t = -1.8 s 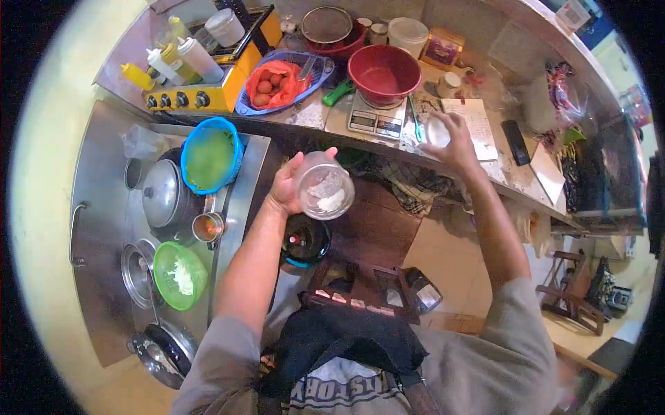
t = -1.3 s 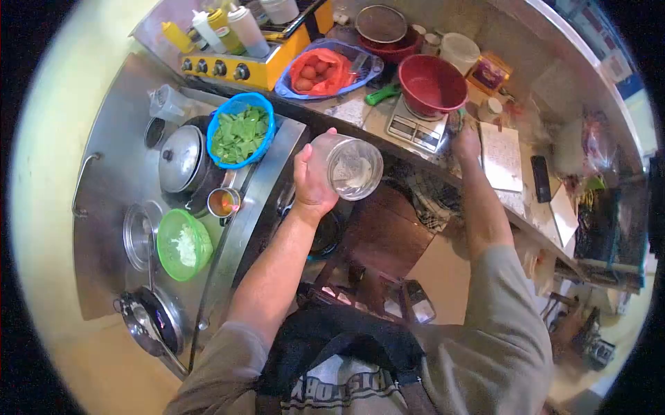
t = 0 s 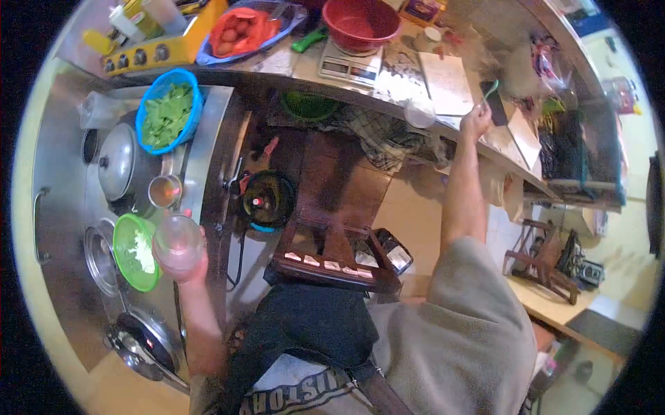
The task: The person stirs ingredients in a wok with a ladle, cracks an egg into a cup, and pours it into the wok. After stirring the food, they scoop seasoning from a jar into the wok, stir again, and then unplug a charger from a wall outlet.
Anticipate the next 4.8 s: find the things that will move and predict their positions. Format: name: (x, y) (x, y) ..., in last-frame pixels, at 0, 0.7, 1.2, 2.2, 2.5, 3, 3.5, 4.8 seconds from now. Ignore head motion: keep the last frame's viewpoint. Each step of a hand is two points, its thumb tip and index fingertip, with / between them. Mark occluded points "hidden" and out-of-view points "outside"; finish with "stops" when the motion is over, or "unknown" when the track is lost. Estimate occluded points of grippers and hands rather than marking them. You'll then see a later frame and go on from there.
clear plastic seasoning jar: (179, 244) (161, 283) (157, 389) (158, 393) (160, 395) (175, 405) (159, 408) (150, 391)
small teal plastic spoon: (490, 91) (244, 82) (156, 276) (153, 396) (155, 398) (140, 380) outside (148, 394)
left hand: (158, 237)/(167, 209) (131, 298)/(136, 263) (151, 398)/(143, 384) (158, 403)/(150, 391) (160, 406)/(153, 393) outside/(170, 406) outside/(149, 406) (140, 395)/(143, 387)
right hand: (476, 100)/(484, 101) (276, 101)/(260, 87) (155, 391)/(152, 387) (154, 390)/(153, 389) (156, 392)/(156, 390) (142, 371)/(139, 374) (150, 413)/(148, 411) (150, 386)/(151, 386)

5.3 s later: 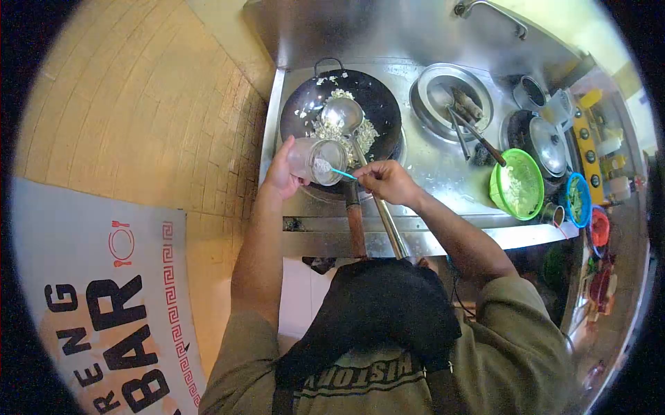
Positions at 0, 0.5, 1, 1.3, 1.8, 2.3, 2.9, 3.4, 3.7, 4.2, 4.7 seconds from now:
clear plastic seasoning jar: (317, 161) (288, 164) (258, 232) (459, 243) (587, 298) (584, 307) (591, 328) (590, 321) (601, 319) hidden hidden
round jar lid: hidden hidden hidden hidden (580, 313) (593, 317) (589, 333) (591, 319) hidden hidden hidden
small teal plastic spoon: (341, 172) (344, 163) (368, 157) (569, 221) (593, 308) (593, 308) (593, 308) hidden hidden hidden hidden
left hand: (289, 138)/(311, 144) (257, 153)/(279, 152) (248, 232)/(252, 216) (454, 226)/(446, 204) (583, 274)/(578, 281) (582, 291)/(577, 304) (588, 313)/(583, 324) (588, 327)/(589, 314) (539, 343)/(544, 323) (352, 279)/(352, 271) (359, 218)/(364, 222)
right hand: (363, 182)/(356, 178) (366, 173)/(359, 170) (385, 175)/(384, 173) (552, 255)/(558, 243) (582, 312)/(583, 314) (587, 324)/(597, 309) (586, 333)/(594, 326) (593, 317)/(596, 317) (599, 290)/(601, 286) (365, 220)/(360, 214) (424, 215)/(411, 188)

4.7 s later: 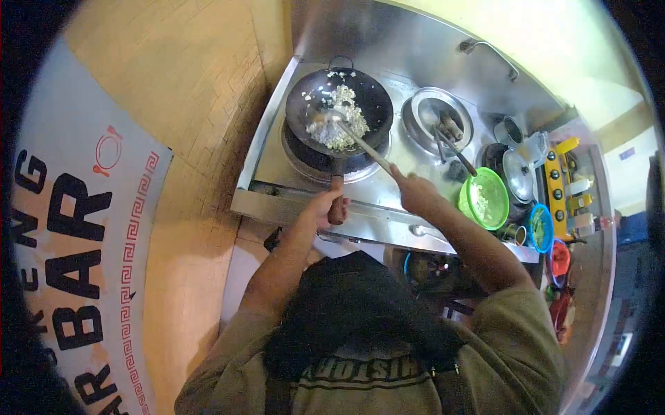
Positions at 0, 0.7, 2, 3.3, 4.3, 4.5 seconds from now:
long-handled metal ladle: (366, 147) (380, 158) (395, 151) (367, 141) (365, 164) (379, 154)
left hand: (341, 190)/(344, 195) (357, 192)/(355, 196) (355, 195)/(353, 198) (350, 196)/(347, 196) (350, 193)/(348, 196) (366, 205)/(363, 211)
right hand: (403, 190)/(395, 166) (424, 216)/(412, 184) (445, 195)/(430, 171) (392, 177)/(388, 164) (409, 209)/(401, 187) (423, 201)/(414, 176)

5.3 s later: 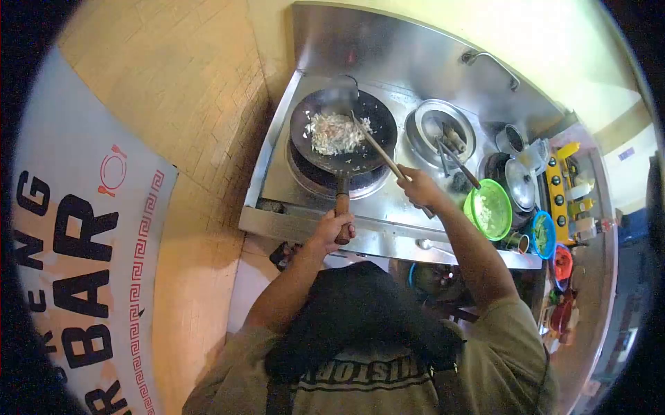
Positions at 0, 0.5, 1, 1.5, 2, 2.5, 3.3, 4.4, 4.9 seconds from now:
long-handled metal ladle: (379, 150) (374, 145) (418, 160) (384, 161) (383, 186) (383, 186) (383, 186) hidden hidden
left hand: (352, 215)/(349, 211) (354, 214)/(350, 213) (361, 212)/(359, 213) (353, 220)/(350, 219) (368, 233)/(367, 233) (409, 348)/(416, 343) unknown
right hand: (401, 182)/(399, 171) (399, 184)/(394, 164) (469, 191)/(455, 174) (409, 189)/(404, 181) (408, 227)/(411, 219) (424, 396)/(426, 388) (415, 409)/(417, 405) (410, 395)/(411, 391) (410, 414)/outside

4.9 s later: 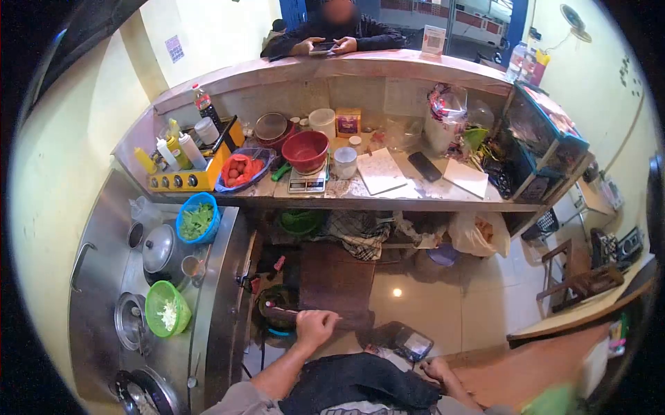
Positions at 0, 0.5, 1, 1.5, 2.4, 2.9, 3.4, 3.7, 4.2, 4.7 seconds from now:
left hand: (338, 317)/(332, 315) (328, 302)/(322, 302) (327, 302)/(322, 302) (333, 307)/(327, 307) (329, 414)/outside outside outside outside unknown
right hand: (419, 366)/(424, 363) (415, 350)/(422, 345) (411, 351)/(416, 348) (410, 371)/(416, 367) outside unknown

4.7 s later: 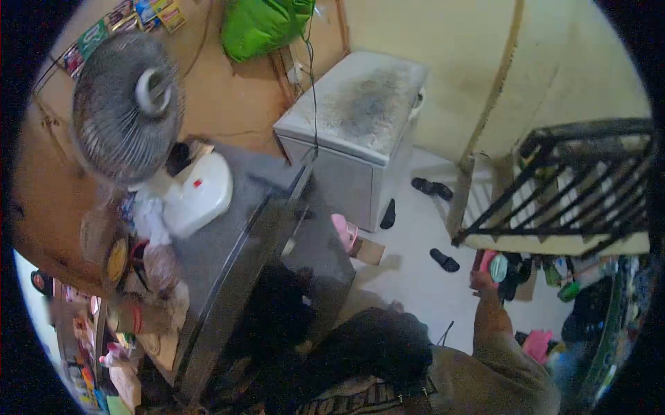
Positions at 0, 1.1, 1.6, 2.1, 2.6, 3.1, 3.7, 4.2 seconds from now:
white charger with dark cable: (296, 73) (296, 73) (297, 68) (298, 70) (326, 52) (336, 31) hidden hidden
green tote bag: (265, 26) (265, 26) (265, 26) (265, 26) (265, 26) (282, 18) (274, 5) outside
left hand: (286, 340)/(280, 330) (347, 104)/(343, 102) (305, 70)/(291, 66) (300, 73)/(283, 67) (326, 68)/(327, 71) (295, 36)/(297, 37) (278, 44)/(276, 49) (435, 92)/(406, 60)
right hand: (468, 275)/(467, 271) (300, 69)/(299, 71) (298, 66)/(298, 68) (301, 64)/(302, 65) (327, 46)/(321, 46) (342, 21)/(325, 28) outside (491, 11)/(476, 11)

